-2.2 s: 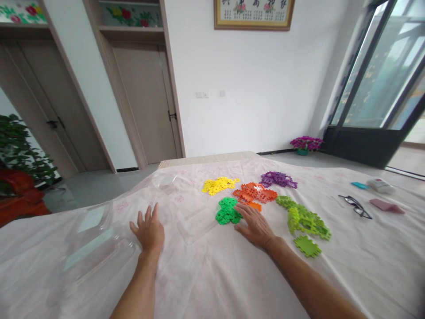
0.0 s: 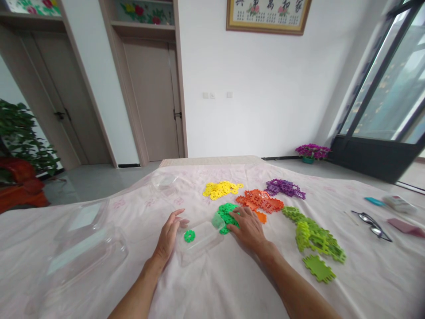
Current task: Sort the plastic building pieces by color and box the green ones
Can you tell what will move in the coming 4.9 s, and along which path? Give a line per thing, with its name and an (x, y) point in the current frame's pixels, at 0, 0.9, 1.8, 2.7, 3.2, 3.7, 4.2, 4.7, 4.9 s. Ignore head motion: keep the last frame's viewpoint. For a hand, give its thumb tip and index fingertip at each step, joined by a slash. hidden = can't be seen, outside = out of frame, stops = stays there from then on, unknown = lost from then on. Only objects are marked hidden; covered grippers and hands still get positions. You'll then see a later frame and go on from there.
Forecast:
bunch of green snowflake discs: (234, 218) (215, 223) (198, 231) (198, 231) hidden hidden hidden hidden hidden
green snowflake disc: hidden hidden hidden hidden hidden (247, 220) (236, 211) (216, 219) hidden
left hand: (178, 219)/(183, 212) (179, 219)/(183, 211) (188, 247)/(189, 213) stops
right hand: (229, 225)/(228, 216) (220, 223)/(214, 215) (225, 231)/(223, 217) (227, 214)/(222, 213) (229, 215)/(223, 214) (248, 226)/(252, 224) (233, 213)/(239, 213) (218, 222)/(215, 216) (230, 219)/(227, 216)

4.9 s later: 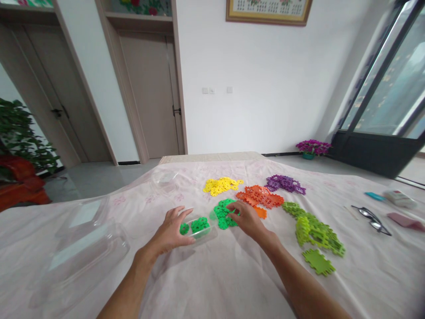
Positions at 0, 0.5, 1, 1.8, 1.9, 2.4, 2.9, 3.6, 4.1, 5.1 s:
left hand: (190, 241)/(192, 211) (190, 241)/(192, 211) (190, 241)/(193, 212) (191, 241)/(192, 211) (191, 241)/(192, 211) (194, 233)/(190, 205) (188, 216)/(187, 203) (186, 218)/(188, 205) stops
right hand: (231, 215)/(227, 212) (236, 224)/(231, 219) (235, 210)/(236, 216) (229, 221)/(226, 214) (231, 226)/(228, 217) (232, 215)/(231, 218) (224, 212)/(220, 209) (221, 223)/(227, 223) (222, 224)/(225, 220) (229, 209)/(225, 208)

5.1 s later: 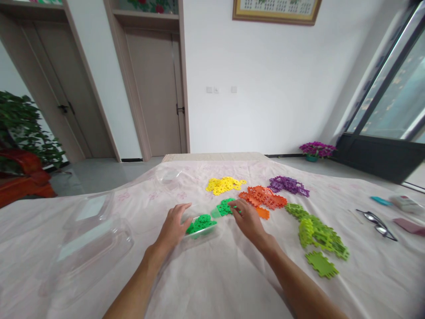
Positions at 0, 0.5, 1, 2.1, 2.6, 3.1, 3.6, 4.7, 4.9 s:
bunch of green snowflake discs: hidden (241, 217) (241, 218) (235, 208) hidden hidden hidden hidden hidden
right hand: (232, 209)/(228, 208) (242, 222)/(245, 216) (240, 220)/(246, 210) (233, 205)/(226, 203) (236, 210)/(231, 202) (224, 212)/(221, 208) (230, 203)/(226, 200) (221, 213)/(218, 212) (223, 210)/(221, 209)

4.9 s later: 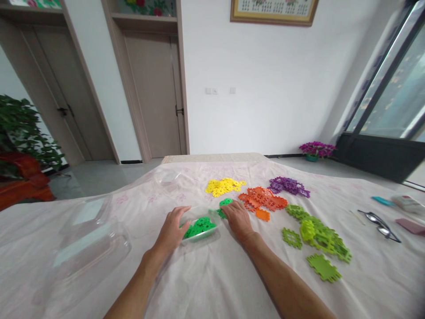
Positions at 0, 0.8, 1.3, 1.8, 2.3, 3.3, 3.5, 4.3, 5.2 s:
green snowflake disc: hidden hidden hidden hidden hidden (241, 218) (242, 212) (207, 217) hidden
right hand: (223, 212)/(221, 212) (224, 206)/(218, 202) (217, 220)/(211, 217) (225, 209)/(224, 211) (227, 210)/(222, 207) (247, 221)/(246, 222) (251, 217)/(246, 219) (230, 213)/(222, 203) (235, 213)/(232, 209)

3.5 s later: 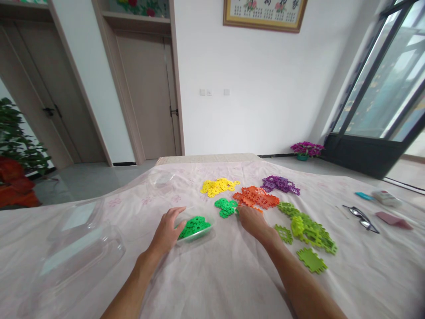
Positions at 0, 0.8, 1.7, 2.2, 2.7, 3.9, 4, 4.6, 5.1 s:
green snowflake disc: (236, 211) (202, 217) hidden hidden hidden hidden hidden hidden hidden
left hand: (183, 221)/(186, 209) (183, 221)/(186, 209) (183, 221)/(186, 209) (182, 221)/(186, 209) (182, 221)/(186, 209) (183, 221)/(186, 209) (183, 221)/(186, 209) (182, 218)/(187, 209) (185, 219)/(190, 217)
right hand: (245, 215)/(240, 217) (224, 212)/(217, 203) (229, 212)/(226, 208) (234, 207)/(231, 208) (217, 208)/(212, 206) (225, 216)/(226, 212) (224, 213)/(225, 212) (202, 230)/(200, 231) (230, 208)/(228, 198)

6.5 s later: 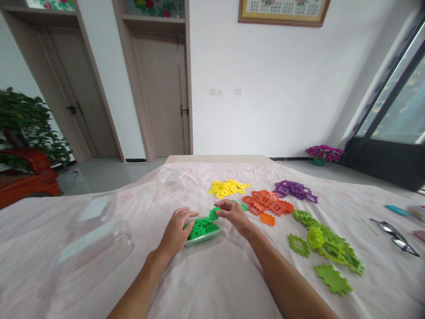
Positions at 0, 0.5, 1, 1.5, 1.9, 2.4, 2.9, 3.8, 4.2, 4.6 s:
green snowflake disc: hidden hidden hidden hidden hidden (240, 207) (215, 214) hidden hidden hidden
left hand: (192, 221)/(198, 215) (192, 221)/(199, 218) (192, 221)/(198, 217) (191, 221)/(198, 216) (191, 221)/(198, 217) (191, 221)/(199, 217) (192, 221)/(199, 217) (170, 223)/(169, 220) (171, 220)/(161, 213) (170, 220)/(170, 214)
right hand: (217, 209)/(216, 206) (227, 212)/(234, 197) (234, 205)/(232, 204) (228, 202)/(222, 198) (238, 207)/(234, 199) (243, 208)/(238, 203) (218, 208)/(211, 206) (222, 206)/(217, 206) (226, 207)/(220, 206) (226, 206)/(221, 207)

